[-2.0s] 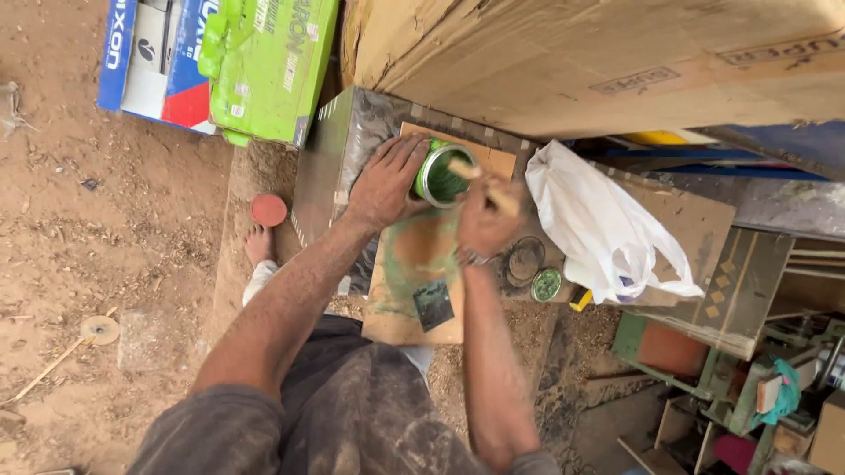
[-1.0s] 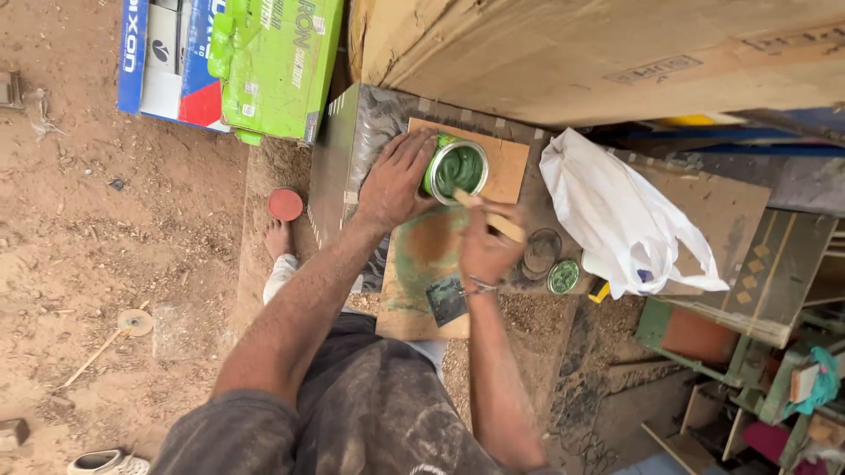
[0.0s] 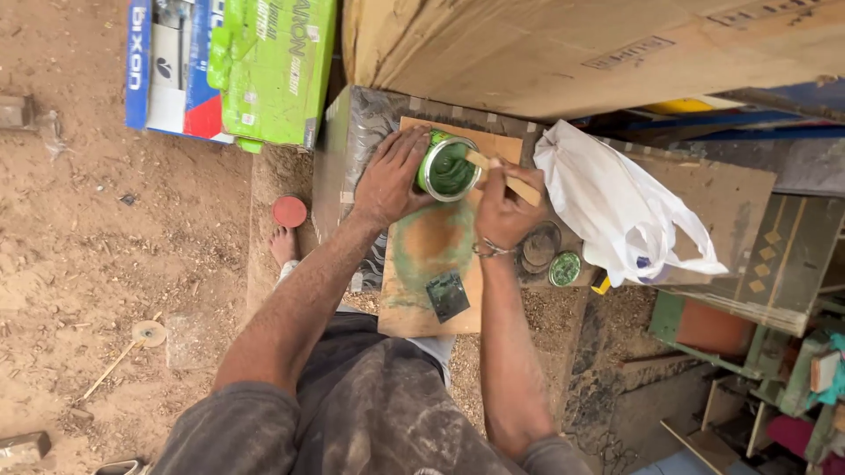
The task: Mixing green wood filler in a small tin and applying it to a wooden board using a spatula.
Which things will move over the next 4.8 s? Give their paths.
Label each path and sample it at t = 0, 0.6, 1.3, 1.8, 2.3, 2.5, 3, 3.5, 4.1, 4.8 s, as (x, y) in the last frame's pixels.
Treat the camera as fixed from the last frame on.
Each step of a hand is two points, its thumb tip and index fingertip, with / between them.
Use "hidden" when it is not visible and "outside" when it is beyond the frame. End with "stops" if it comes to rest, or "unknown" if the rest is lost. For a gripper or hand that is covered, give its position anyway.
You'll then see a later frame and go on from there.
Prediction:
flat wooden stirring stick: (499, 175) (471, 197) (489, 203) (474, 202) (470, 194) (497, 171) (492, 197) (477, 206) (471, 183) (494, 185)
right hand: (493, 173)/(498, 177) (472, 183)/(476, 192) (486, 185)/(491, 192) (476, 186)/(482, 191) (466, 182)/(475, 190) (492, 166)/(497, 174) (487, 179)/(492, 189) (475, 186)/(480, 193) (466, 175)/(472, 180) (488, 172)/(495, 182)

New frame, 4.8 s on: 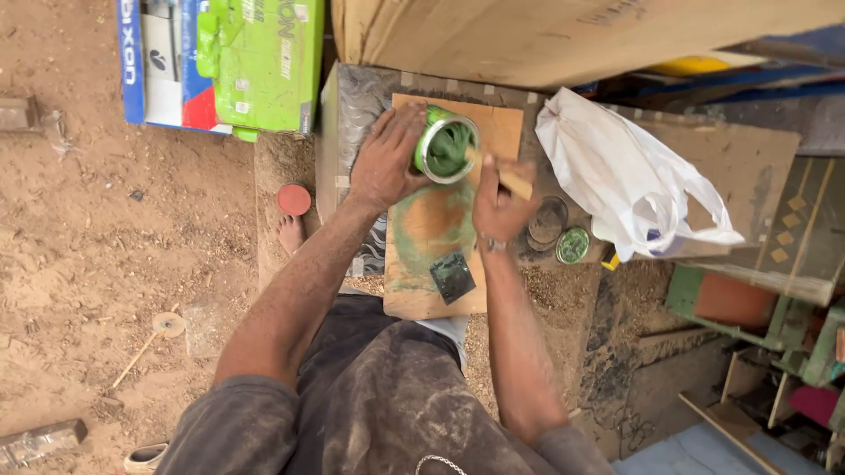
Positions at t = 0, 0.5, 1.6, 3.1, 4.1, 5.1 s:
flat wooden stirring stick: (495, 170) (488, 157) (493, 176) (480, 171) (466, 192) (463, 180)
right hand: (488, 157)/(496, 167) (478, 151)/(485, 157) (488, 162)/(500, 172) (462, 173)/(478, 173) (462, 217)/(473, 181) (463, 206)/(468, 181)

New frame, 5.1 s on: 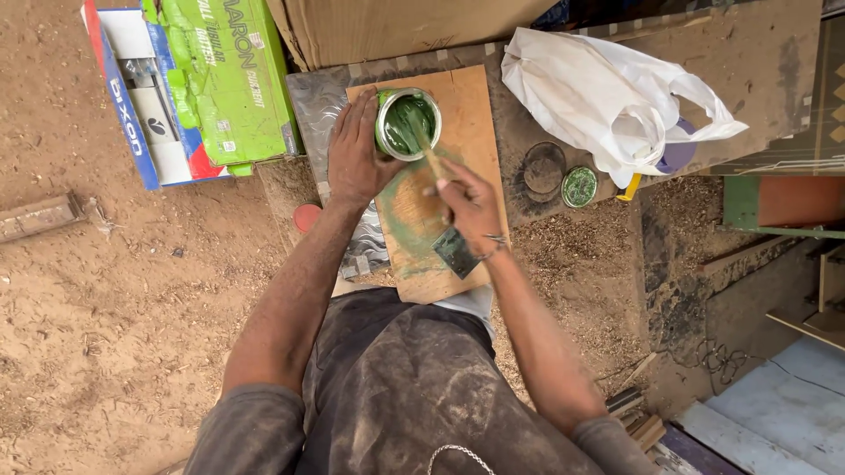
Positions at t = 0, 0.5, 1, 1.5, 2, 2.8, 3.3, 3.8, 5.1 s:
small green filler tin: (407, 124) (407, 121) (410, 124) (405, 123) (412, 125) (417, 128) (417, 125) (418, 125) (426, 116)
flat wooden stirring stick: (433, 160) (453, 175) (436, 169) (425, 163) (453, 176) (462, 145) (462, 144) (445, 121) (442, 106)
left hand: (414, 155)/(374, 94) (416, 154)/(371, 94) (415, 152)/(373, 93) (414, 156)/(370, 96) (413, 159)/(381, 99) (419, 156)/(392, 95) (420, 156)/(393, 96) (418, 153)/(397, 94) (419, 146)/(432, 78)
right hand: (440, 185)/(439, 159) (460, 201)/(459, 179) (449, 195)/(450, 182) (433, 186)/(428, 169) (467, 205)/(467, 188) (472, 162)/(464, 147) (478, 166)/(468, 153) (460, 130)/(449, 111) (454, 132)/(447, 113)

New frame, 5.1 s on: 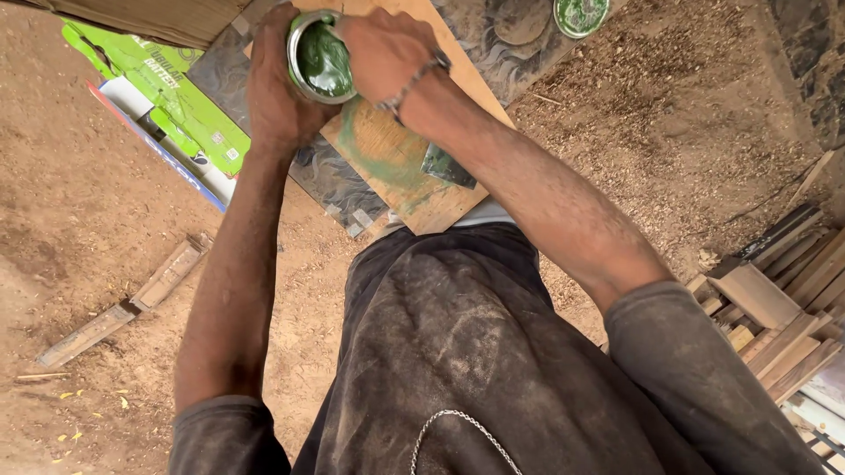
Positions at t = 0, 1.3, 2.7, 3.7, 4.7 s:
flat wooden stirring stick: (337, 32) (337, 59) (354, 62) (354, 80) (406, 129)
left hand: (347, 91)/(292, 12) (352, 93)/(313, 27) (347, 88)/(322, 49) (346, 85)/(309, 40) (336, 86)/(288, 34)
right hand: (369, 52)/(351, 35) (342, 65)/(332, 56) (367, 55)/(399, 90) (358, 75)/(343, 71) (428, 128)/(413, 116)

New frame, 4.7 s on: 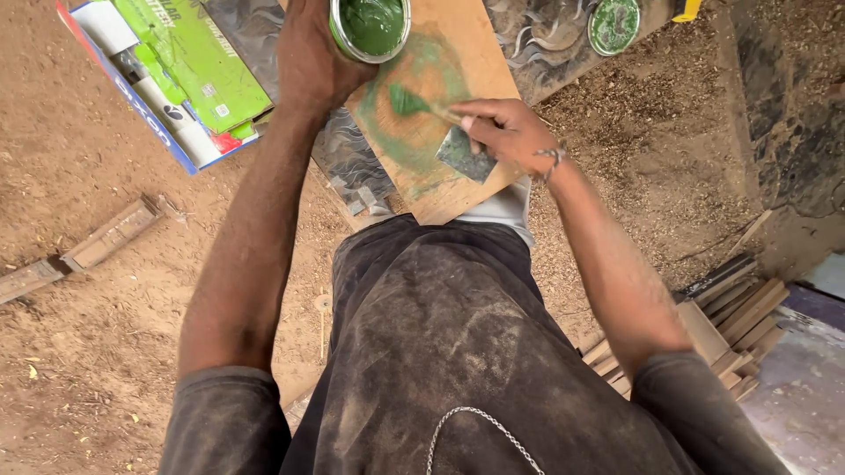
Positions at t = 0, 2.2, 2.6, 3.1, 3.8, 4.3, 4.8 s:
small green filler tin: (370, 22) (376, 35) (373, 29) (369, 24) (362, 26) (356, 23) (349, 24)
flat wooden stirring stick: (442, 113) (415, 41) (413, 54) (425, 70) (457, 99) (467, 101) (458, 106)
left hand: (379, 55)/outside (387, 61)/(361, 14) (384, 66)/(357, 16) (381, 59)/(345, 24) (370, 61)/(339, 15) (365, 62)/(326, 10) (363, 63)/outside
right hand: (467, 116)/(450, 101) (428, 34)/(436, 57) (419, 47)/(403, 53) (441, 76)/(424, 51) (485, 113)/(474, 95) (479, 125)/(479, 93) (474, 131)/(473, 107)

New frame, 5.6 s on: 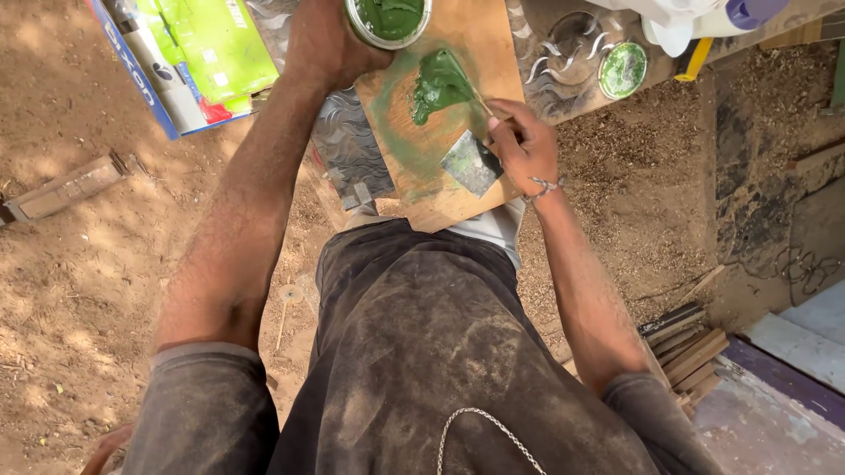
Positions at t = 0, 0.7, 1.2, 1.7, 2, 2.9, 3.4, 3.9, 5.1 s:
small green filler tin: (388, 13) (378, 16) (395, 25) (392, 20) (399, 23) (410, 31) (422, 44) (423, 43) (415, 34)
flat wooden stirring stick: (478, 100) (476, 97) (516, 110) (435, 41) outside (450, 42) (451, 28) (439, 32) (415, 68)
left hand: (389, 58)/(362, 3) (383, 58)/(360, 6) (400, 57)/outside (402, 58)/outside (413, 64)/outside (413, 71)/outside (420, 64)/(421, 15) (420, 68)/(426, 18) (422, 64)/(413, 2)
right hand: (492, 123)/(488, 104) (487, 126)/(490, 108) (535, 141)/(531, 120) (450, 60)/(444, 42) (428, 11)/outside (489, 79)/(470, 59) (473, 45)/(469, 34) (456, 39)/(456, 50) (429, 71)/(414, 56)

